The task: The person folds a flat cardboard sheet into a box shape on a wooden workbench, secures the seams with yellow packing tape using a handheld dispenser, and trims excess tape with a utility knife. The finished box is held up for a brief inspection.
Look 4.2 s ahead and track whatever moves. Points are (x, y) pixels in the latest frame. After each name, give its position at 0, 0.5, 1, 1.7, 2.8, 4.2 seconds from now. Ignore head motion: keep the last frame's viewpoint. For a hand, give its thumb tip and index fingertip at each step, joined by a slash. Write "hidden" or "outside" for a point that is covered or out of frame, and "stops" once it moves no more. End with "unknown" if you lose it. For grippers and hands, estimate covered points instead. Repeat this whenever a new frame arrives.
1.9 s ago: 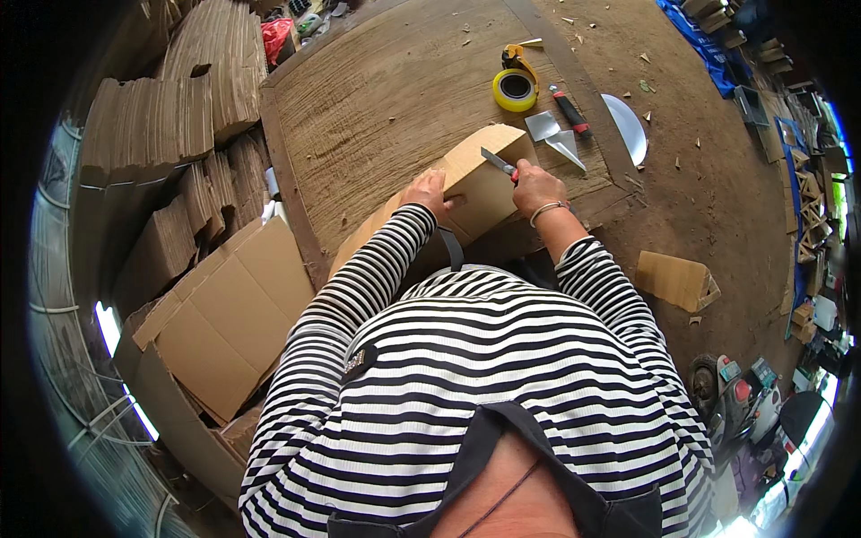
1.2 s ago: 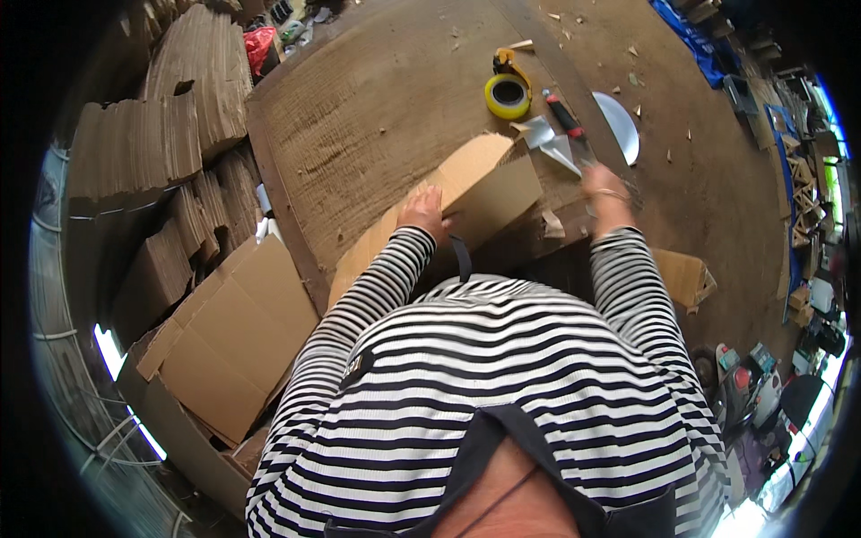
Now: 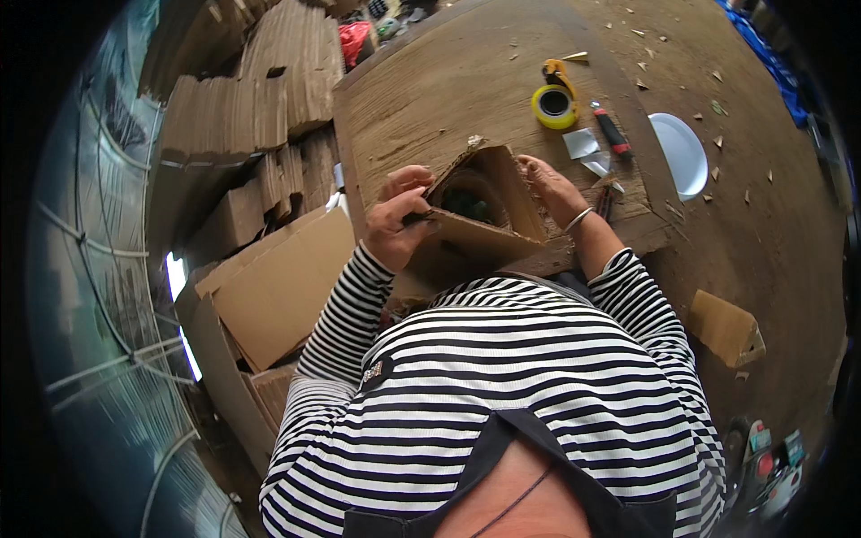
triangular cardboard box: (474, 222) (356, 245) (327, 279) (347, 288) (344, 276) (339, 234)
left hand: (437, 225)/(426, 219) (305, 297)/(310, 288) (290, 282)/(304, 243) (305, 227)/(338, 163) (326, 318)/(321, 301) (338, 255)/(322, 231)
right hand: (530, 163)/(517, 162) (406, 190)/(394, 154) (354, 269)/(325, 222) (354, 271)/(331, 233) (324, 209)/(318, 193) (358, 269)/(311, 224)

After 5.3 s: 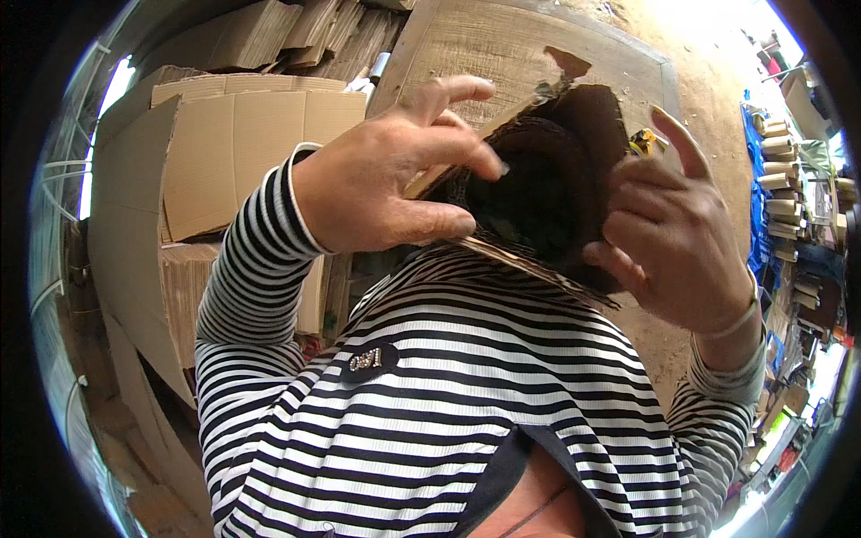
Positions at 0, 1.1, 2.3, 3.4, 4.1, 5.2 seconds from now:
triangular cardboard box: (538, 195) (535, 202) (530, 196) (540, 202) (542, 196) (546, 165)
left hand: (464, 223)/(483, 178) (448, 262)/(500, 125) (443, 234)/(494, 121) (450, 237)/(499, 146) (450, 232)/(492, 149) (525, 237)/(540, 172)
right hand: (604, 250)/(634, 250) (536, 207)/(546, 197) (518, 196)/(518, 178) (538, 189)/(540, 184) (535, 199)/(533, 196) (640, 188)/(640, 112)

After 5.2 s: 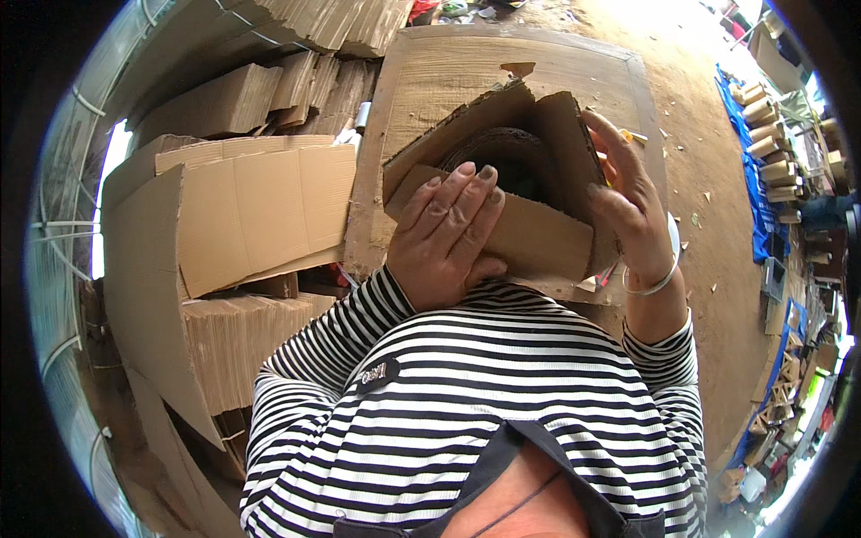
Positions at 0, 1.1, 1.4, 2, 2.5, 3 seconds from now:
triangular cardboard box: (504, 188) (447, 187) (470, 206) (483, 200) (484, 199) hidden
left hand: (499, 256)/(500, 196) (306, 120)/(339, 95) (432, 154)/(462, 129) (454, 177)/(467, 125) (457, 174)/(469, 127) unknown
right hand: (594, 190)/(583, 118) (487, 183)/(488, 128) (514, 176)/(501, 138) (511, 124)/(510, 98) (501, 141)/(491, 118) (529, 110)/(534, 97)

